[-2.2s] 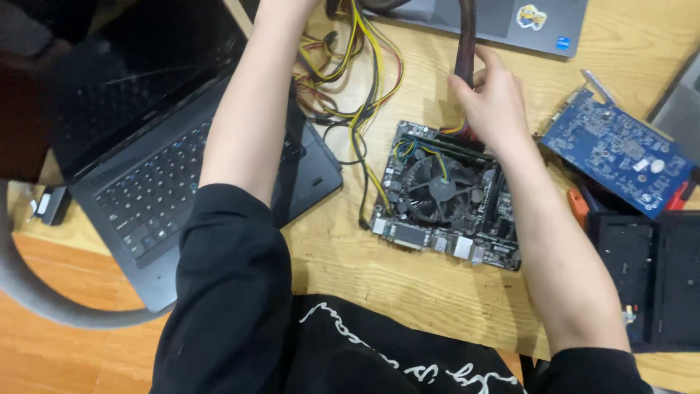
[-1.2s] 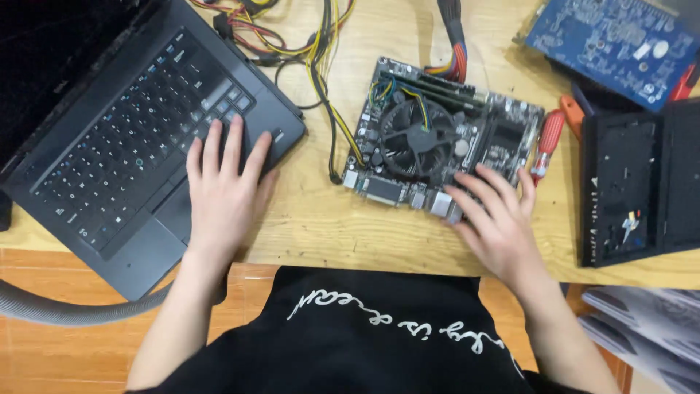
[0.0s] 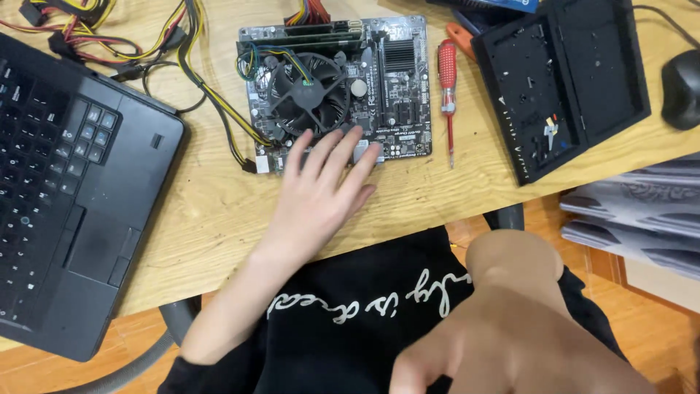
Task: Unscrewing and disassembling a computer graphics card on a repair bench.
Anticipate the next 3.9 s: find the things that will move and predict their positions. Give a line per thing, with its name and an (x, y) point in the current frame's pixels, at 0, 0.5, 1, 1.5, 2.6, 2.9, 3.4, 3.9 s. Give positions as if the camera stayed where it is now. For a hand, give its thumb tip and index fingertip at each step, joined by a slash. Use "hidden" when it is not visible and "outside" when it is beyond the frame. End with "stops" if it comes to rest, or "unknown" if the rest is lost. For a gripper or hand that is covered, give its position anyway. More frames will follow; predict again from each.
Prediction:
motherboard with CPU fan: (335, 94) (342, 97) (327, 104) (306, 102) (256, 86) stops
blue graphics card: (498, 4) (498, 4) outside (486, 9) (379, 182) (349, 155) (316, 142) (318, 140)
left hand: (368, 186)/(371, 144) (362, 174)/(374, 138) (324, 186)/(343, 153) (303, 190)/(319, 152) (358, 205)/(390, 179) (335, 166)/(332, 109) (301, 143)/(302, 113) (302, 142)/(305, 114)

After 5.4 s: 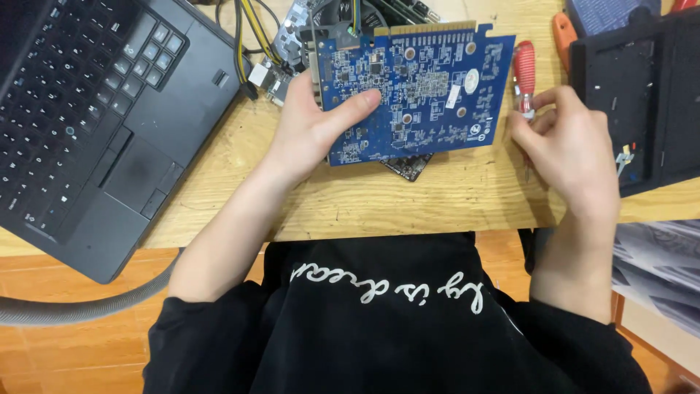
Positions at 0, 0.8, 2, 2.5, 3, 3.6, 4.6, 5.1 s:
blue graphics card: (413, 96) (458, 193) (397, 127) (387, 141) (388, 135) (385, 130) (385, 137) (385, 137)
red-handled screwdriver: (526, 104) (567, 153) (481, 93) (564, 122) (499, 180) (464, 208) (462, 212) (465, 207)
left hand: (372, 97)/(373, 74) (414, 208)/(418, 158) (395, 182)/(429, 100) (409, 198)/(418, 112) (407, 190)/(415, 112) (405, 186)/(423, 111) (406, 188)/(421, 120) (404, 189)/(424, 121)
right hand: (514, 115)/(539, 106) (552, 185)/(533, 187) (476, 106)/(451, 121) (527, 109)/(526, 105) (470, 144)/(490, 143) (443, 170)/(444, 158) (447, 170)/(447, 165) (446, 166)/(443, 165)

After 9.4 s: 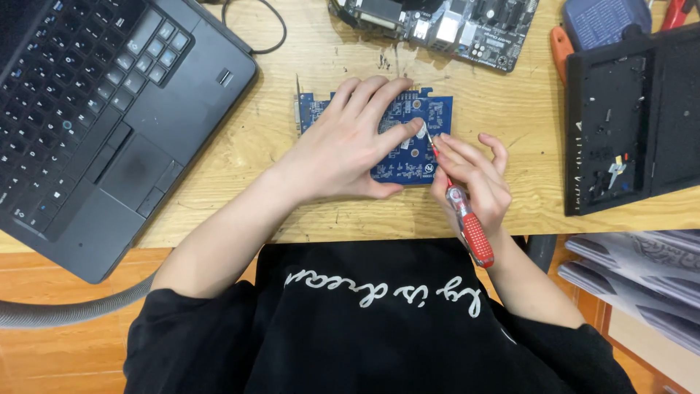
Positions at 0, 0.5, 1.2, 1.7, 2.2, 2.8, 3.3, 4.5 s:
red-handled screwdriver: (458, 202) (465, 204) (468, 204) (462, 202) (463, 202) (466, 229) (475, 217) (460, 205)
left hand: (395, 188)/(416, 121) (395, 189)/(415, 122) (396, 192)/(416, 125) (396, 192)/(418, 124) (396, 191)/(418, 124) (408, 171)/(409, 155) (342, 64)/(328, 61) (407, 185)/(416, 116)
right hand: (438, 164)/(444, 161) (443, 163)/(448, 165) (444, 160)/(449, 166) (442, 161)/(447, 162) (443, 160)/(448, 163) (440, 188)/(446, 191) (453, 176)/(459, 178) (441, 163)/(445, 168)

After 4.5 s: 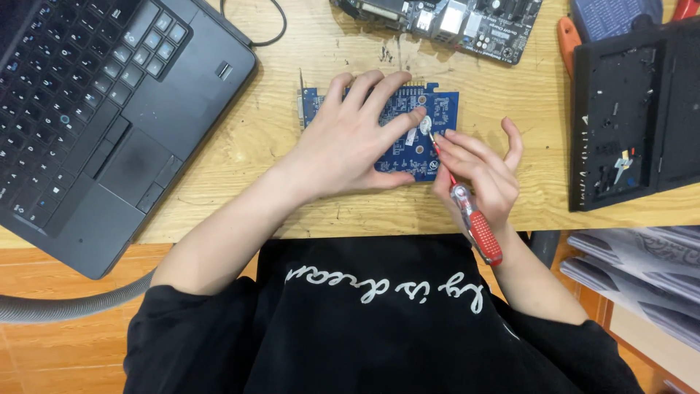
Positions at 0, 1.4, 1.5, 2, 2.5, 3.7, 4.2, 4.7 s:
red-handled screwdriver: (463, 200) (462, 202) (460, 203) (459, 197) (457, 196) (460, 192) (462, 204) (482, 207)
left hand: (408, 180)/(417, 110) (407, 179)/(419, 110) (407, 180)/(419, 111) (409, 181)/(420, 112) (408, 179)/(420, 113) (410, 175)/(422, 108) (415, 170)/(424, 115) (412, 138)/(408, 123)
right hand: (443, 158)/(447, 163) (442, 163)/(446, 165) (441, 162)/(445, 165) (441, 158)/(443, 157) (439, 159)/(441, 158) (442, 153)/(443, 152) (443, 157)/(448, 160) (457, 165)/(457, 170)

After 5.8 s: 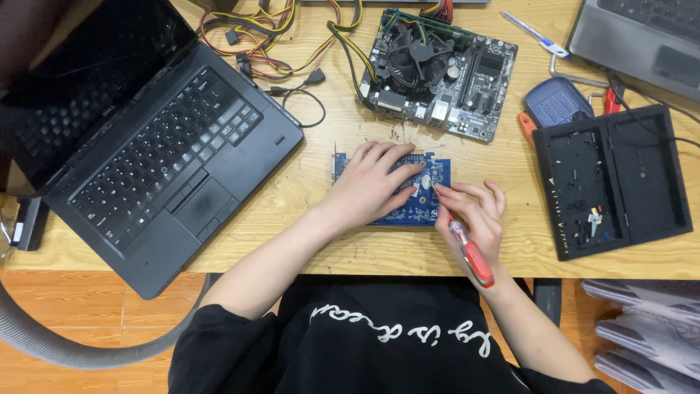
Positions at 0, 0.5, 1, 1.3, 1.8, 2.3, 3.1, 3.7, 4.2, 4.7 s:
red-handled screwdriver: (459, 233) (456, 239) (464, 248) (455, 242) (455, 245) (452, 245) (456, 244) stops
short black USB cable: (303, 105) (303, 105) (303, 105) (303, 105) (303, 105) (303, 105) (303, 105) (316, 103) (305, 111) (288, 118)
left hand: (412, 192)/(418, 167) (415, 198)/(420, 177) (416, 199)/(413, 186) (412, 192)/(412, 176) (198, 164)/(187, 150) (178, 163)/(169, 148) (339, 121)/(340, 114) (323, 102)/(317, 92) (312, 105)/(304, 94) (411, 211)/(414, 162)
right hand: (441, 206)/(443, 200) (437, 210)/(437, 206) (440, 217)/(439, 216) (436, 213)/(436, 212) (438, 215)/(437, 216) (434, 216)/(433, 213) (438, 214)/(439, 212) stops

